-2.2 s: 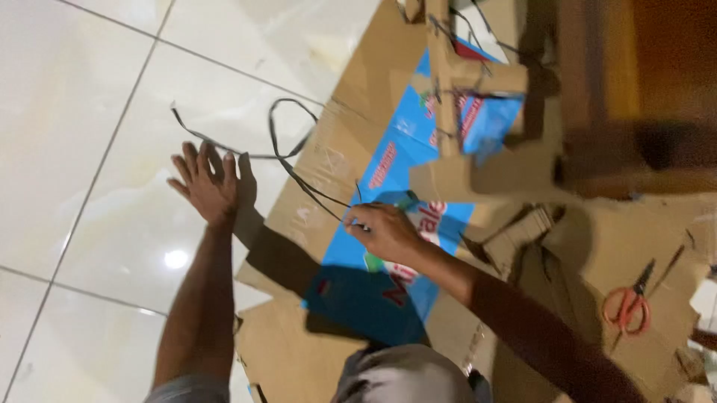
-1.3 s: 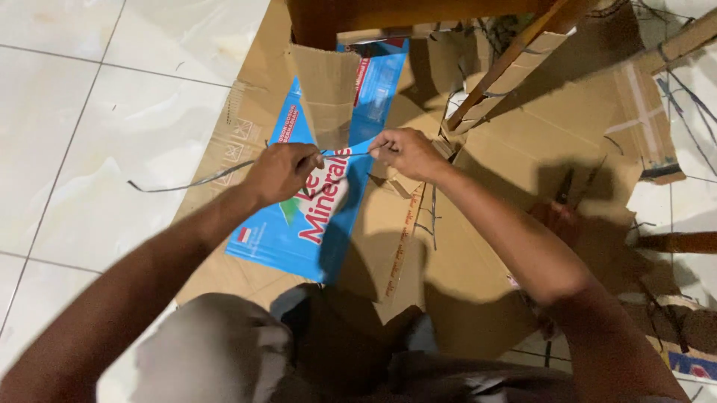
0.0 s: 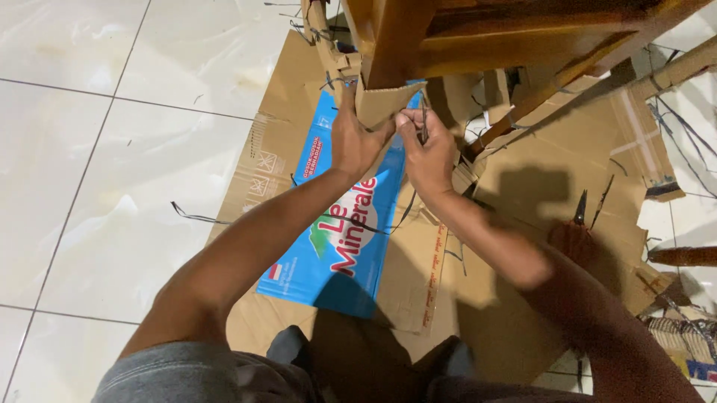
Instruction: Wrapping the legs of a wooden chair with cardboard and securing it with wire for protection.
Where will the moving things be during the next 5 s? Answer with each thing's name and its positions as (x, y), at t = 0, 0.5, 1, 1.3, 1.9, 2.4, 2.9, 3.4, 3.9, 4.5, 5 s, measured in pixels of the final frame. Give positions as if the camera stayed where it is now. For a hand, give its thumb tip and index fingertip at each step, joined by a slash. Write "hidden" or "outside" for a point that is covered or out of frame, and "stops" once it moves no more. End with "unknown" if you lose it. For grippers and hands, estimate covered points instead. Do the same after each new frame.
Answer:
black plastic string: (392, 228) (381, 224) (395, 210) (399, 205) (402, 200) (404, 203) (403, 204) (387, 189) (380, 119) (377, 145) (368, 131)
folded cardboard sleeve: (379, 110) (377, 112) (374, 114) (373, 115) (374, 124) (378, 127) (383, 132) (386, 134) (392, 132) stops
left hand: (401, 118)/(371, 88) (399, 127)/(387, 107) (397, 127)/(388, 111) (395, 126)/(388, 113) (394, 131)/(388, 115) (354, 114)/(364, 85) (336, 88)/(344, 95) (352, 120)/(354, 131) (372, 119)/(375, 131) (380, 131)/(376, 140) (374, 138)/(374, 139)
right hand: (402, 115)/(402, 111) (391, 118)/(402, 100) (429, 103)/(419, 100) (409, 95)/(409, 111) (367, 121)/(367, 98) (365, 120)/(362, 97) (360, 116)/(357, 90) (373, 116)/(407, 107) (384, 130)/(381, 120) (372, 163)/(370, 160) (371, 116)/(367, 120)

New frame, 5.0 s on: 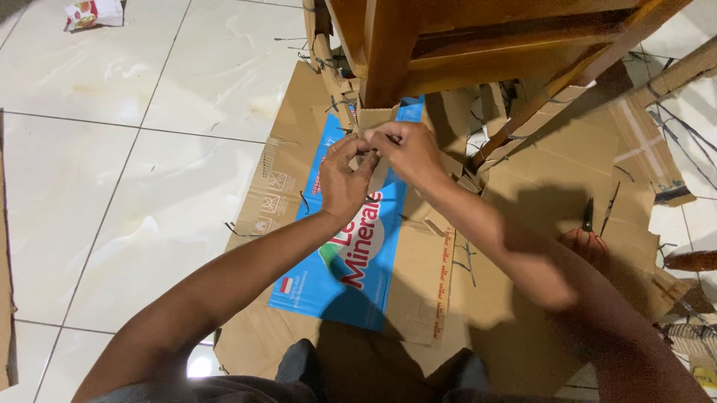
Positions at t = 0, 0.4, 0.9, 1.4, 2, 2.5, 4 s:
left hand: (375, 151)/(375, 152) (361, 141)/(364, 135) (363, 135)/(365, 139) (364, 133)/(365, 147) (364, 135)/(366, 143) (360, 139)/(361, 146) (360, 133)/(357, 139)
right hand: (371, 131)/(368, 135) (373, 137)/(372, 141) (373, 132)/(375, 142) (375, 149)/(378, 154) (377, 145)/(376, 131) (370, 128)/(382, 137) (388, 141)/(386, 141)

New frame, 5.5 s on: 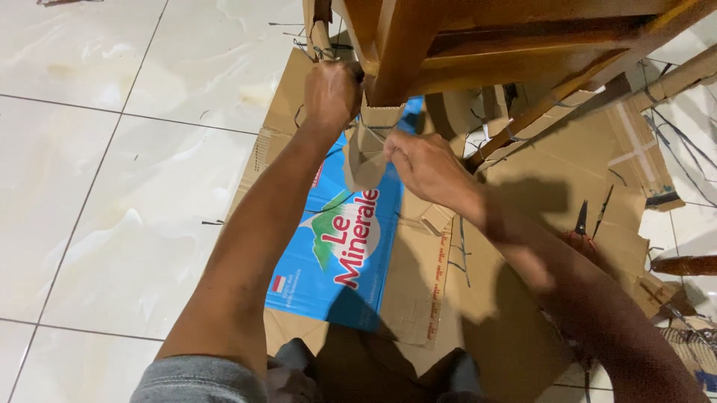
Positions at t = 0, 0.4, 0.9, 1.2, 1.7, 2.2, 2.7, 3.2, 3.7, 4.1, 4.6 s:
left hand: (359, 79)/(356, 88) (343, 82)/(347, 96) (362, 71)/(353, 87) (325, 73)/(321, 77) (354, 104)/(356, 114) (347, 112)/(352, 113) (352, 114)/(341, 109) (355, 115)/(352, 111) (348, 100)/(350, 104) (361, 115)/(345, 112) (356, 114)/(356, 107)
right hand: (390, 148)/(390, 158) (374, 134)/(377, 141) (389, 146)/(380, 141) (384, 142)/(387, 149) (385, 139)/(382, 142) (385, 141)/(384, 145) (384, 145)/(385, 149) (389, 145)/(385, 147) (384, 141)/(375, 146) (384, 146)/(373, 135) (369, 140)/(362, 138)

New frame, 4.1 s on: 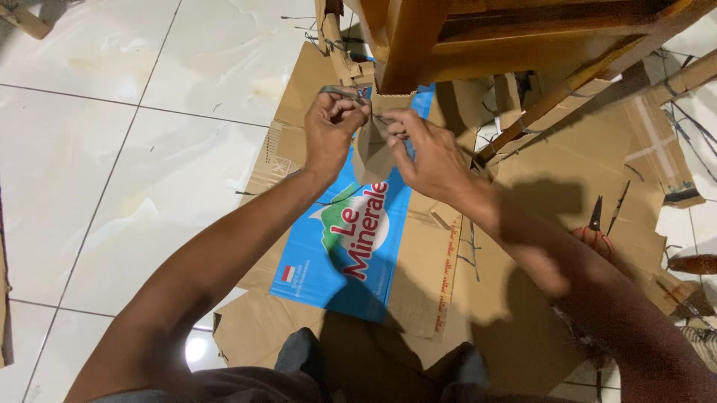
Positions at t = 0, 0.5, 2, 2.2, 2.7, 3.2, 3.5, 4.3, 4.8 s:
black plastic string: (374, 115) (371, 113) (365, 108) (364, 103) (362, 106) (362, 110) stops
left hand: (371, 103)/(356, 101) (367, 103)/(367, 96) (366, 115)/(369, 113) (363, 117)/(366, 115) (359, 117)/(360, 115) (357, 117)/(358, 117) (358, 119)/(357, 116) (368, 124)/(366, 118) (364, 120)/(366, 117)
right hand: (394, 134)/(384, 122) (380, 127)/(372, 125) (381, 126)/(375, 129) (375, 122)/(371, 125) (370, 121)/(372, 123) (373, 119)/(369, 120) (370, 119)/(369, 120) (372, 126)/(372, 121) (376, 125)/(370, 120)

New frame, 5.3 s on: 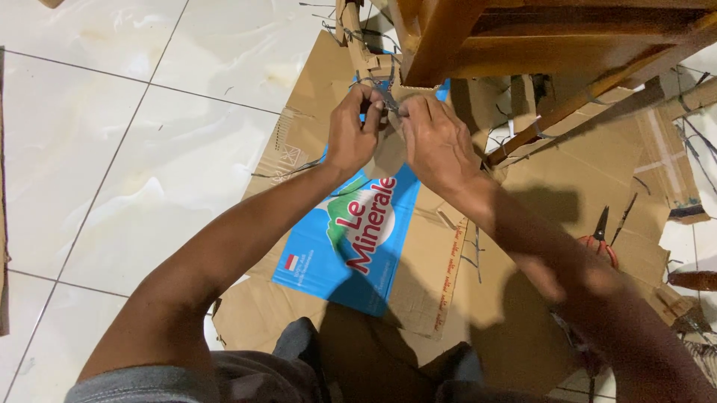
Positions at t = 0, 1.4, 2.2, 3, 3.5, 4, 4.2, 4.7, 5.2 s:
black plastic string: (390, 104) (392, 106) (397, 106) (411, 173) (390, 168) (390, 168) (390, 168) (358, 147) (388, 137)
red-handled scissors: (598, 240) (598, 240) (598, 240) (598, 240) (598, 240) (594, 239) (585, 244) (519, 233) (442, 213)
left hand: (377, 100)/(379, 105) (382, 109)/(386, 102) (374, 106)/(372, 103) (394, 187)/(408, 180) (419, 216)/(430, 194) (464, 234)/(469, 225) (459, 222)/(465, 217) (379, 160)/(371, 174) (403, 158)/(393, 148)
right hand: (404, 119)/(403, 112) (401, 121)/(412, 127) (425, 128)/(430, 140) (458, 182)/(441, 175) (534, 257)/(535, 257) (560, 263)/(590, 243) (573, 260)/(586, 254) (515, 242)/(513, 238) (449, 244)/(438, 226)

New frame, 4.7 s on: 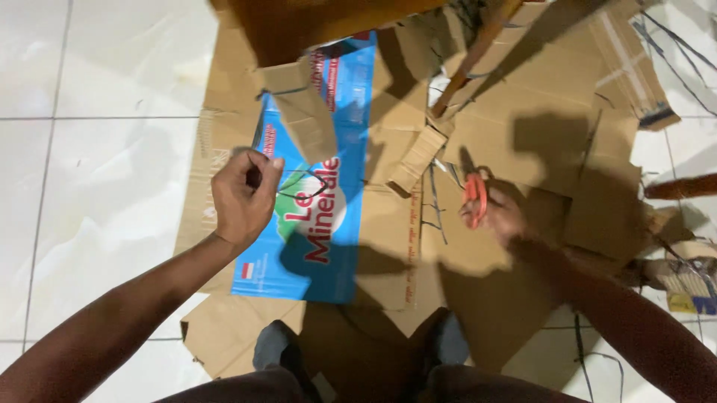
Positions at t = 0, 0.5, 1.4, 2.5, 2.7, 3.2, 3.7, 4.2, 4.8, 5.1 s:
black plastic string: (260, 146) (267, 134) (271, 117) (265, 132) (257, 188) (258, 176) (316, 176) (345, 121) (357, 115) (353, 120)
red-handled scissors: (473, 188) (369, 195) (337, 160) (329, 154) (331, 164) (368, 229) stops
folded cardboard sleeve: (300, 109) (300, 109) (300, 109) (300, 109) (300, 109) (300, 109) (300, 109) (306, 106) (315, 106) (314, 103)
left hand: (276, 158)/(271, 175) (270, 161)/(257, 152) (258, 126)/(262, 126) (251, 136)/(256, 136) (249, 142)/(255, 142) (309, 185)/(318, 193) (297, 155)/(303, 159) (322, 120)/(296, 95) (334, 126)/(323, 109) (332, 126)/(319, 106)
right hand: (470, 200)/(469, 195) (376, 230)/(369, 209) (339, 173)/(333, 163) (332, 164)/(326, 161) (332, 174)/(325, 169) (374, 232)/(372, 220) (337, 195)/(333, 205) (330, 133)/(326, 116) (337, 117)/(338, 110) (329, 122)/(338, 110)

